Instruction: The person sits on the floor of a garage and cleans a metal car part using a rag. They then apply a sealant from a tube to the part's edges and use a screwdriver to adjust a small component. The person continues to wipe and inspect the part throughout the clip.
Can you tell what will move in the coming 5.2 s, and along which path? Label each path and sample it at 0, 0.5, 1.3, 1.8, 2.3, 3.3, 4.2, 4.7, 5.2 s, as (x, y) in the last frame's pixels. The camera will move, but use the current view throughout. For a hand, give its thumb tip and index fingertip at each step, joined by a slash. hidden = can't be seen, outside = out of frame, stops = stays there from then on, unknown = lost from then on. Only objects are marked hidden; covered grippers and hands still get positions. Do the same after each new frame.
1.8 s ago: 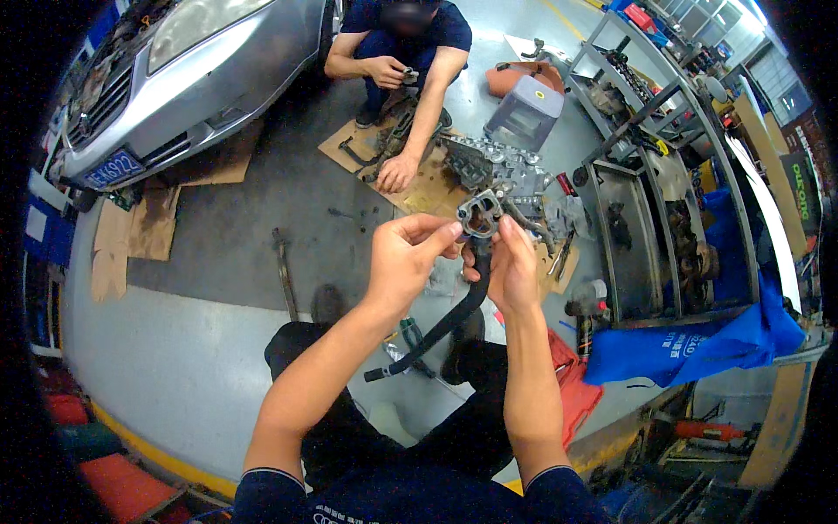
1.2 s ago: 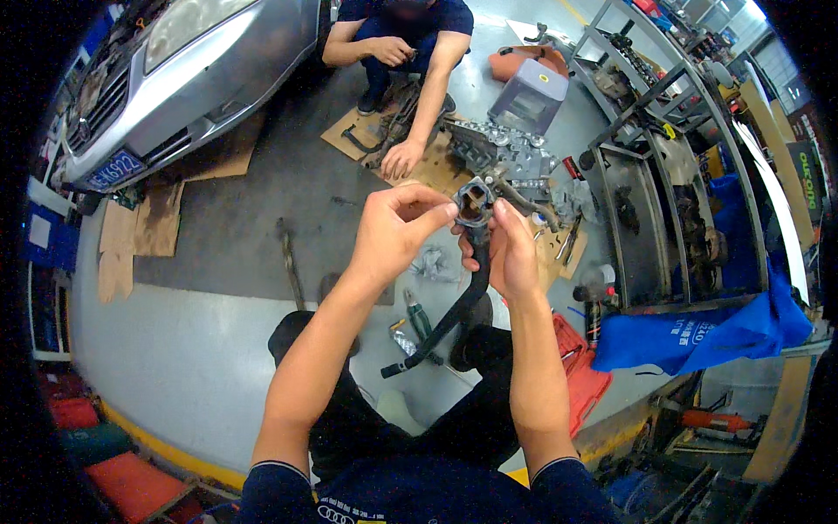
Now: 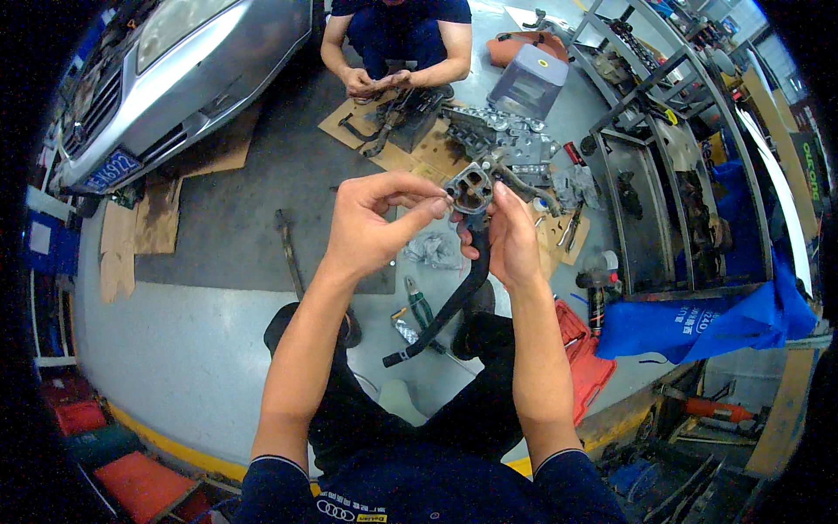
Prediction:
metal coolant housing with black hoses: (471, 200) (468, 201) (466, 201) (468, 199) (465, 200) (438, 207) stops
thin blue-grey rubber gasket: (460, 199) (452, 200) (448, 200) (440, 207) (432, 206) (422, 204) (431, 205) stops
left hand: (436, 207)/(438, 192) (440, 195)/(437, 172) (437, 193)/(435, 168) (429, 206)/(433, 186) (423, 203)/(433, 194) (417, 190)/(423, 159) (425, 189)/(423, 156) stops
right hand: (500, 183)/(471, 190) (498, 182)/(462, 188) (494, 182)/(465, 189) (496, 181)/(468, 190) (493, 181)/(465, 190) (458, 207)/(442, 204) (440, 229)/(438, 207) (446, 218)/(440, 210) (447, 215)/(442, 211)

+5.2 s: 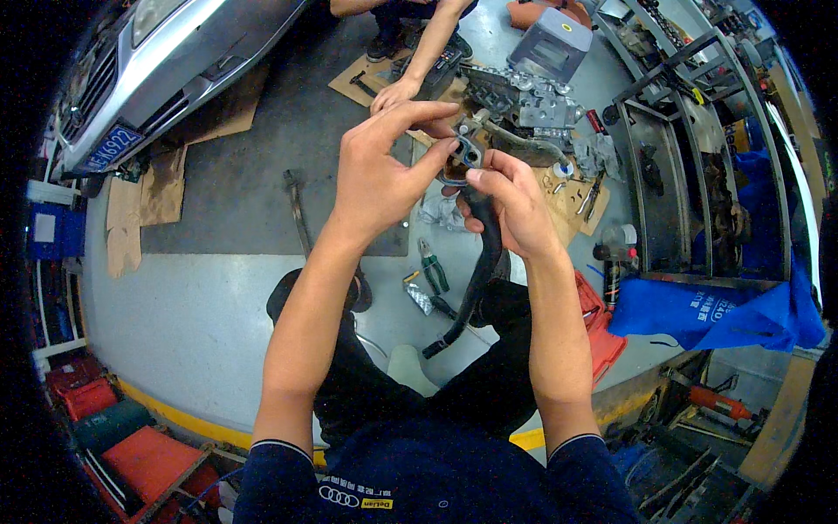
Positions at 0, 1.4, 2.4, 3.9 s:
left hand: (448, 142)/(452, 108) (456, 164)/(455, 107) (437, 140)/(440, 105) (437, 167)/(432, 107)

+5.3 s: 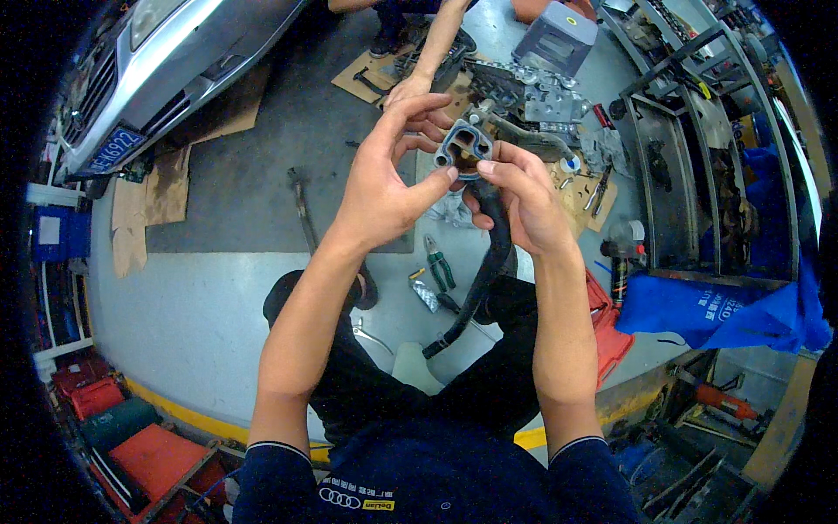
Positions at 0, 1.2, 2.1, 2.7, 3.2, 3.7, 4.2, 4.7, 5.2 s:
metal coolant housing with black hoses: (466, 159) (469, 157) (469, 158) (615, 200) (646, 222) (618, 211) (536, 227) (535, 224) (549, 336)
thin blue-grey rubber gasket: (465, 151) (468, 148) (467, 149) (614, 192) (647, 216) (622, 201) (536, 213) (550, 262) (563, 328)
left hand: (453, 174)/(445, 99) (461, 174)/(450, 99) (453, 168)/(448, 103) (437, 222)/(430, 219) (453, 224)/(448, 228) (421, 207)/(416, 219) (472, 320)/(465, 279) (503, 259)/(485, 225) (460, 364)/(453, 341)
right hand: (482, 164)/(474, 164) (479, 173)/(476, 162) (484, 166)/(479, 163) (646, 195)/(607, 181) (672, 222)/(646, 207) (650, 211)/(619, 201) (570, 230)/(547, 222) (563, 242)/(542, 225) (541, 374)/(612, 304)

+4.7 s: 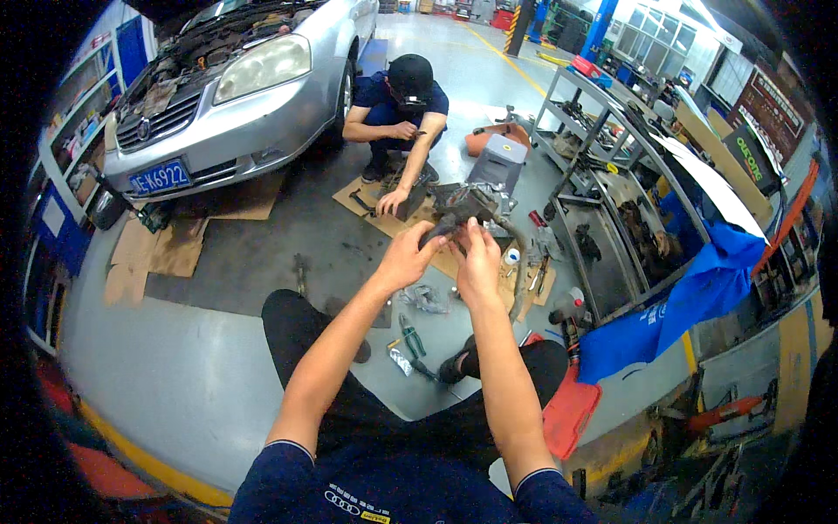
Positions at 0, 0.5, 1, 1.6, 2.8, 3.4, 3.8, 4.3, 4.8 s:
metal coolant housing with black hoses: (457, 223) (465, 242) (480, 284) (516, 291) (452, 322) stops
thin blue-grey rubber gasket: (463, 227) (470, 237) (484, 285) hidden hidden hidden hidden hidden hidden
silver sealant tube: (401, 360) (401, 360) (401, 360) (401, 360) (401, 360) (382, 365) (407, 318) (425, 325) (417, 332)
small white tube cap: (385, 303) (385, 303) (385, 303) (385, 303) (370, 316) (365, 319) (360, 299) (407, 322) (409, 326)
left hand: (443, 241)/(434, 233) (423, 268)/(418, 247) (427, 268)/(438, 242) (377, 331)/(371, 325) (373, 317)/(369, 313) (369, 323)/(363, 319) (361, 301)/(367, 291) (404, 329)/(406, 315) (405, 333)/(405, 321)
right hand: (470, 224)/(462, 227) (470, 277)/(494, 229) (468, 289)/(469, 283) (511, 285)/(513, 288) (442, 353)/(449, 355) (382, 370)/(385, 365) (393, 326)/(396, 325) (409, 334)/(420, 334) (406, 340)/(415, 333)

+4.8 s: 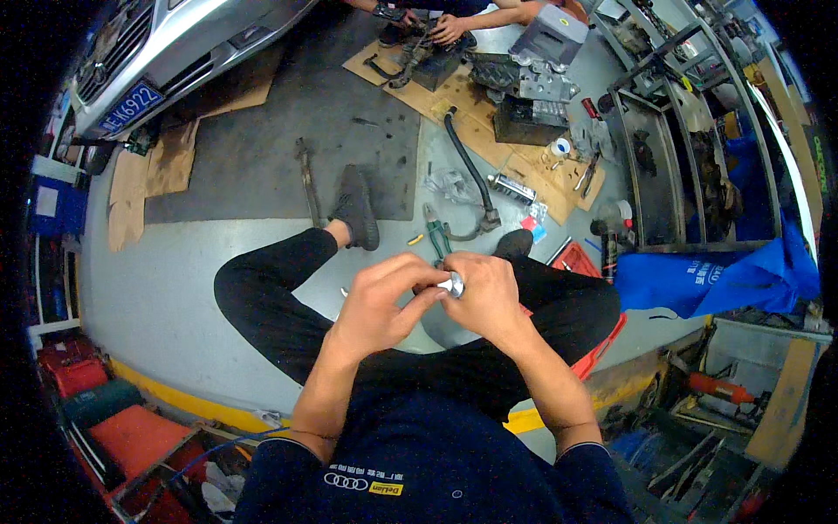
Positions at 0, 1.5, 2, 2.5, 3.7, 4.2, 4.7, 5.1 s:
metal coolant housing with black hoses: (490, 220) (490, 220) (490, 220) (490, 220) (490, 220) (483, 230) (482, 210) (476, 158)
silver sealant tube: (456, 286) (404, 283) (268, 324) (156, 488) hidden hidden hidden hidden
small white tube cap: (445, 284) (390, 289) hidden hidden hidden hidden hidden hidden
left hand: (439, 295)/(440, 278) (396, 297)/(388, 285) (270, 345)/(259, 341) (180, 512)/(182, 504) (479, 228)/(471, 226) (488, 242)/(478, 223) (485, 224)/(476, 203) (481, 173)/(474, 158)
right hand: (438, 288)/(451, 278) (410, 287)/(411, 272) (281, 322)/(277, 307) (173, 408)/(126, 401) (571, 261)/(569, 261) (505, 264)/(505, 265) (504, 257)/(505, 257) (518, 200)/(518, 199)

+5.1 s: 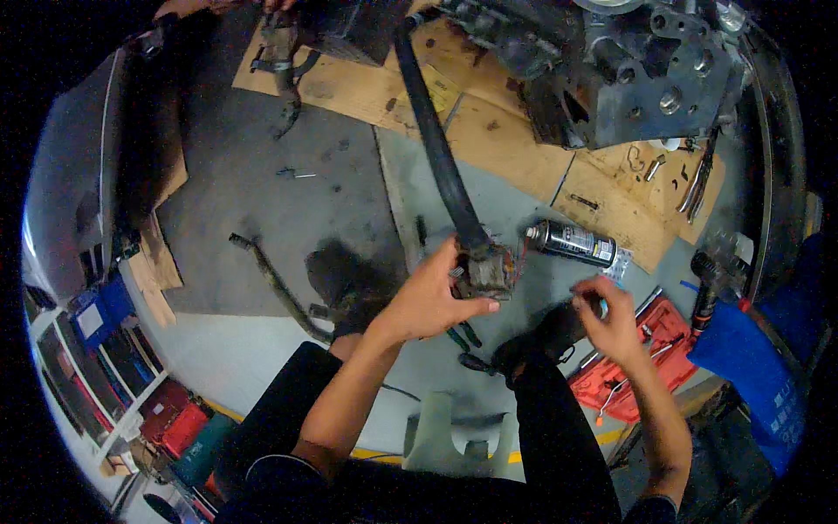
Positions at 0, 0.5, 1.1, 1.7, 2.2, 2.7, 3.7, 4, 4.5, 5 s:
metal coolant housing with black hoses: (486, 269) (512, 225) (491, 153) (486, 168) (511, 155) (521, 146) (473, 173) (313, 180) (239, 268) (439, 179)
thin blue-grey rubber gasket: hidden hidden (523, 159) (509, 158) hidden hidden (494, 167) (377, 176) (371, 220) (467, 180)
left hand: (496, 310)/(486, 245) (527, 274)/(520, 220) (502, 205)/(486, 141) (492, 225)/(488, 140) (510, 216)/(501, 201) (507, 200)/(475, 186) (456, 256)/(443, 202) (334, 291)/(289, 216) (280, 332)/(226, 263) (395, 227)/(376, 175)
right hand: (578, 302)/(579, 294) (565, 267)/(564, 250) (508, 260)/(525, 171) (497, 248)/(507, 159) (523, 192)/(505, 170) (534, 189)/(515, 166) (471, 245)/(492, 174) (458, 266)/(475, 158) (464, 254)/(461, 221) (496, 254)/(505, 235)

